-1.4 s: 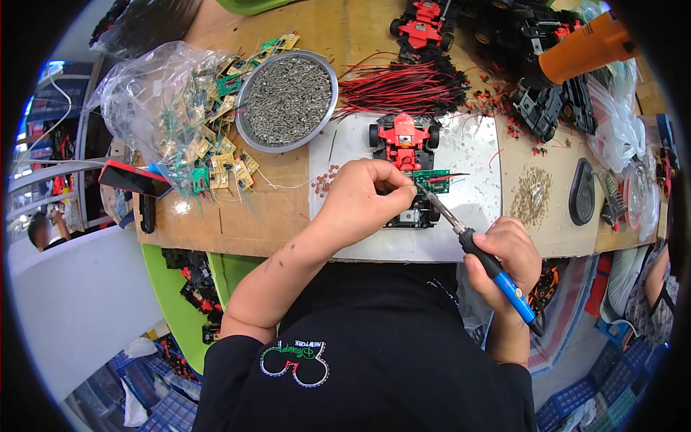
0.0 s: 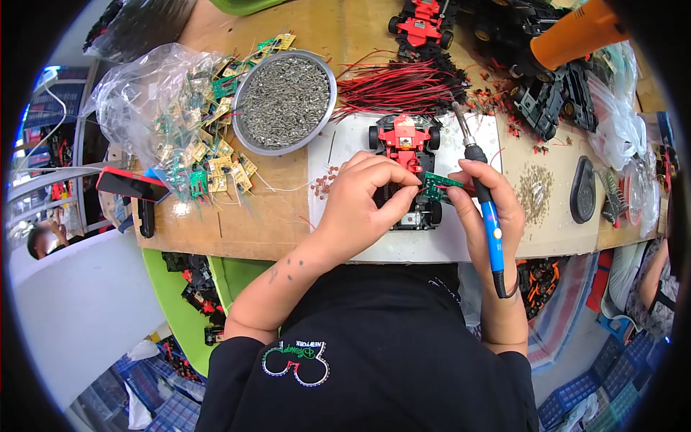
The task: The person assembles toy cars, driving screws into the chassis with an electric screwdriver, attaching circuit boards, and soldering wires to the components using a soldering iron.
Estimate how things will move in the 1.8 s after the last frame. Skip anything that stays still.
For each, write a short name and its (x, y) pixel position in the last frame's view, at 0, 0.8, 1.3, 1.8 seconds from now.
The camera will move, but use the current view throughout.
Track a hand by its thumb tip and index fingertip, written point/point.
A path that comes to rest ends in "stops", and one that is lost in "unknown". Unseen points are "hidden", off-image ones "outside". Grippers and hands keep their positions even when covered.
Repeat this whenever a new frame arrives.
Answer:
blue and black soldering iron: (485, 202) (490, 263) (480, 259) (515, 199)
green circuit board with wires: (439, 187) (433, 172) stops
left hand: (409, 193)/(410, 184) (411, 176)/(409, 174) stops
right hand: (450, 192)/(459, 160) (466, 255)/(479, 232) (462, 251)/(474, 232) (473, 198)/(502, 161)

